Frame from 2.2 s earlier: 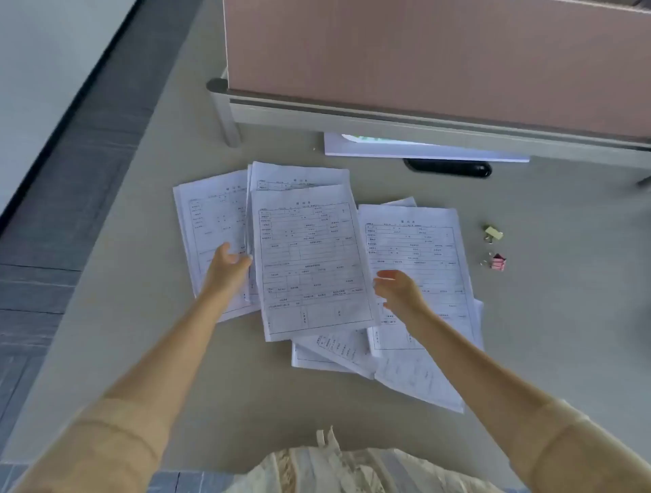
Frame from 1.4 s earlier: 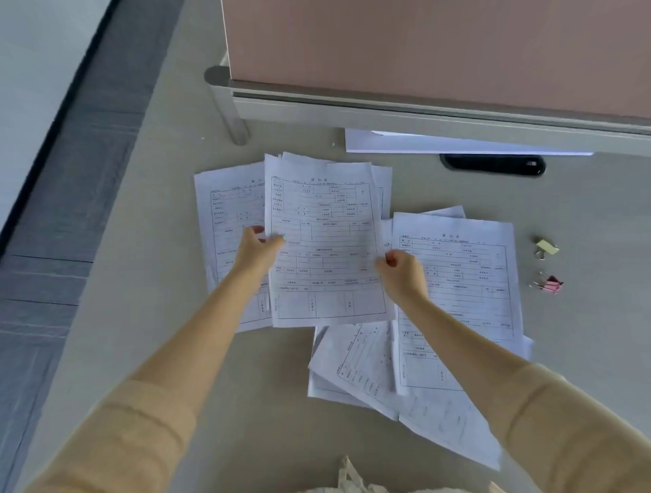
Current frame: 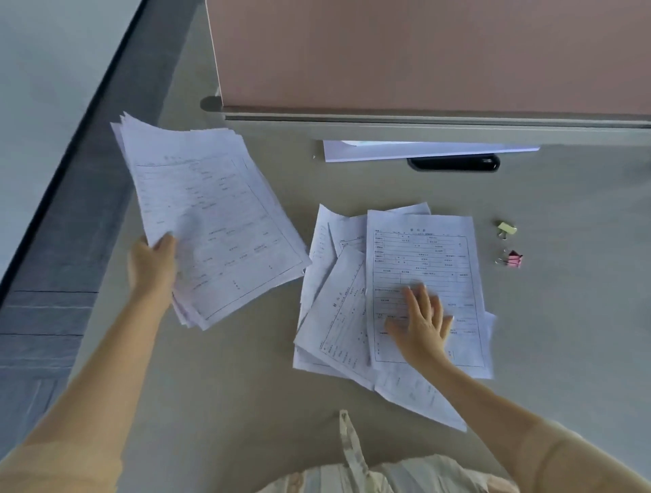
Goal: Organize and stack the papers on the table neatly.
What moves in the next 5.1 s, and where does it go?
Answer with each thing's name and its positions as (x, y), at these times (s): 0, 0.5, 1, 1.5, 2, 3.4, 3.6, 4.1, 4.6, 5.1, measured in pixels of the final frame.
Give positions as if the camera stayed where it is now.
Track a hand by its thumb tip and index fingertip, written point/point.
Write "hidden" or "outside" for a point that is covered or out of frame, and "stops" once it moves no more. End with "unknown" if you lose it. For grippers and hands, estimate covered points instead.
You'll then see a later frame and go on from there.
stack of printed paper forms: (214, 219) (344, 320) (371, 322) (368, 294) (381, 281) (354, 294) (356, 293) (361, 293) (412, 223) (419, 301)
left hand: (170, 231)/(174, 231) (299, 331)/(307, 336) (321, 345)/(323, 332) (307, 290)/(315, 275) (327, 256)/(297, 238) (305, 289)/(312, 286) (313, 295)/(318, 295) (318, 300)/(326, 300) (357, 266)/(361, 248) (368, 261)/(372, 262)
right hand: (387, 316)/(407, 283) (413, 315)/(429, 292) (475, 322)/(474, 327) (463, 299)/(454, 310) (454, 274)/(446, 288) (392, 278)/(384, 274) (390, 281)/(385, 276) (394, 285)/(388, 278) (460, 250)/(450, 234) (480, 243)/(481, 250)

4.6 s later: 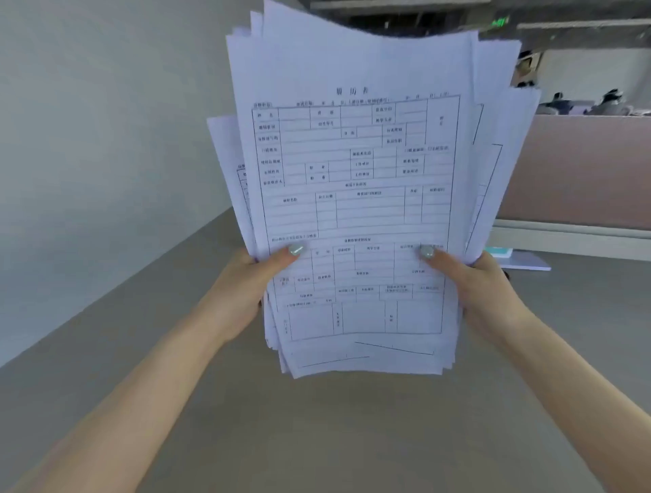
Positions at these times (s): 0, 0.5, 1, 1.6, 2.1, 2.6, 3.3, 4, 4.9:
stack of printed paper forms: (361, 203) (376, 304) (378, 263) (390, 275) (399, 281) (407, 335) (378, 447) (386, 457) (387, 450)
left hand: (305, 246)/(311, 230) (309, 220)/(312, 220) (324, 244)/(327, 235) (326, 257)/(341, 239) (323, 176)/(350, 161) (312, 177)/(316, 183) (306, 318)/(333, 334) (334, 351)/(349, 355) (334, 355)/(336, 346)
right hand: (421, 247)/(411, 237) (441, 236)/(440, 237) (428, 257)/(420, 251) (449, 250)/(438, 231) (486, 198)/(484, 165) (502, 184)/(503, 183) (424, 335)/(426, 349) (443, 346)/(443, 362) (446, 354)/(435, 354)

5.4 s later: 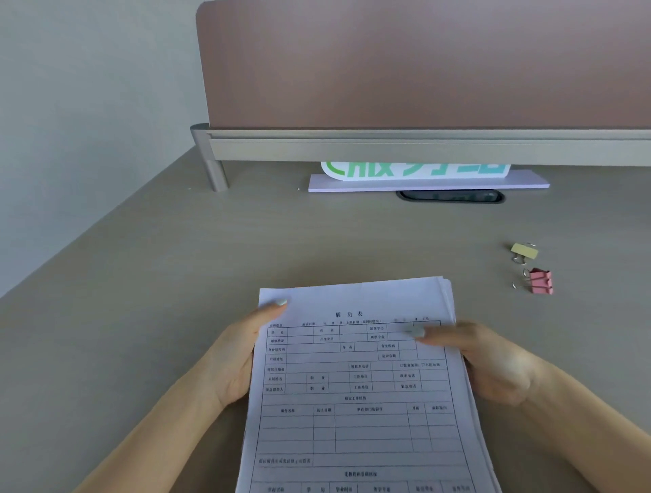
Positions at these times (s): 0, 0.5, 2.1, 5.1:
stack of printed paper forms: (361, 391) (353, 158) (347, 177) hidden
left hand: (296, 286)/(318, 297) (254, 64)/(284, 62) (275, 114)/(288, 106) unknown
right hand: (408, 335)/(379, 337) (450, 55)/(434, 54) (416, 125)/(398, 123) unknown

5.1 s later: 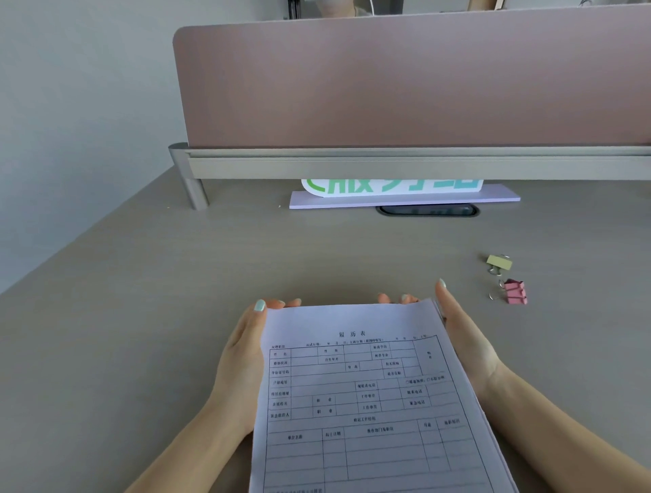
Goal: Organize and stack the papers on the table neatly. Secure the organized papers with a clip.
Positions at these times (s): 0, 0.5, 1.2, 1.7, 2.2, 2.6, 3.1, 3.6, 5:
stack of printed paper forms: hidden (372, 411) (374, 404) (376, 399) (375, 393) (375, 386) (378, 392) (375, 392) (372, 398)
yellow binder clip: (498, 262) (498, 262) (498, 262) (423, 271) (347, 280) (344, 279) hidden hidden (304, 306)

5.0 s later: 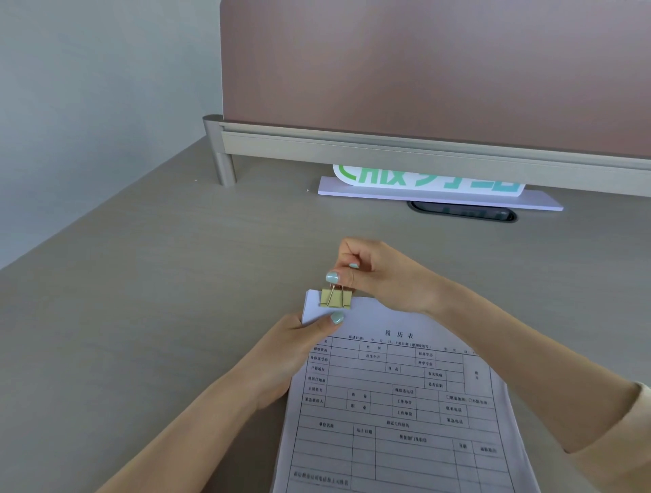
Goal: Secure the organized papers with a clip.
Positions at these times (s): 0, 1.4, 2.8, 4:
stack of printed paper forms: (399, 401) (399, 417) (385, 419) (399, 431)
yellow binder clip: (336, 298) (335, 303) (328, 299) (347, 327)
left hand: (342, 314)/(359, 326) (342, 320)/(355, 326) (339, 318)/(329, 340) (349, 349)/(341, 351)
right hand: (326, 274)/(359, 268) (318, 316)/(323, 314) (333, 272)/(336, 280) (358, 333)/(339, 328)

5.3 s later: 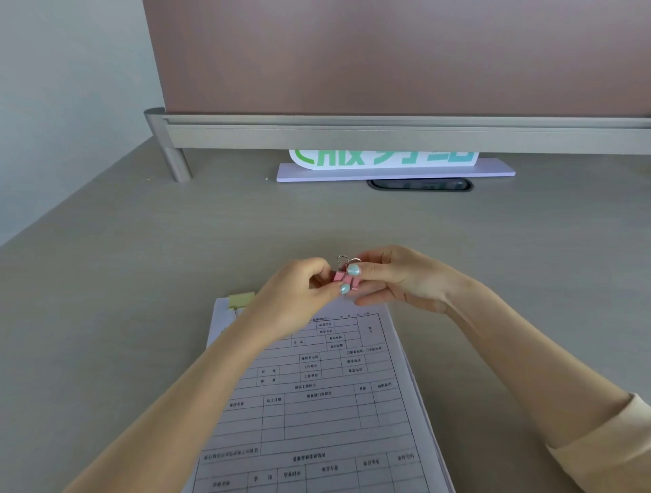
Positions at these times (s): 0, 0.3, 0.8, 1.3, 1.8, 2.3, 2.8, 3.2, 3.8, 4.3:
stack of printed paper forms: (315, 398) (315, 398) (315, 395) (323, 392) (329, 392) (330, 391) (330, 392) (330, 392) (326, 392) (324, 391)
yellow binder clip: (241, 300) (241, 300) (238, 297) (251, 295) (258, 295) (257, 295) (258, 296) (258, 296) (252, 296) (252, 294)
pink binder clip: (347, 280) (350, 286) (347, 263) (357, 267) (369, 278) (370, 276) (370, 276) (370, 283) (365, 290) (357, 288)
left hand: (348, 281)/(333, 294) (350, 286)/(338, 297) (336, 285)/(326, 298) (347, 284)/(321, 300) (351, 287)/(335, 306) (352, 287)/(332, 305) (350, 287)/(335, 308) (350, 286)/(335, 306) (347, 284)/(327, 302) (343, 282)/(323, 300)
right hand: (345, 268)/(333, 271) (347, 266)/(338, 269) (352, 241)/(346, 256) (354, 241)/(359, 256) (357, 255)/(366, 263) (356, 251)/(365, 260) (355, 250)/(366, 259) (354, 258)/(367, 267) (352, 265)/(348, 265) (354, 284)/(349, 284)

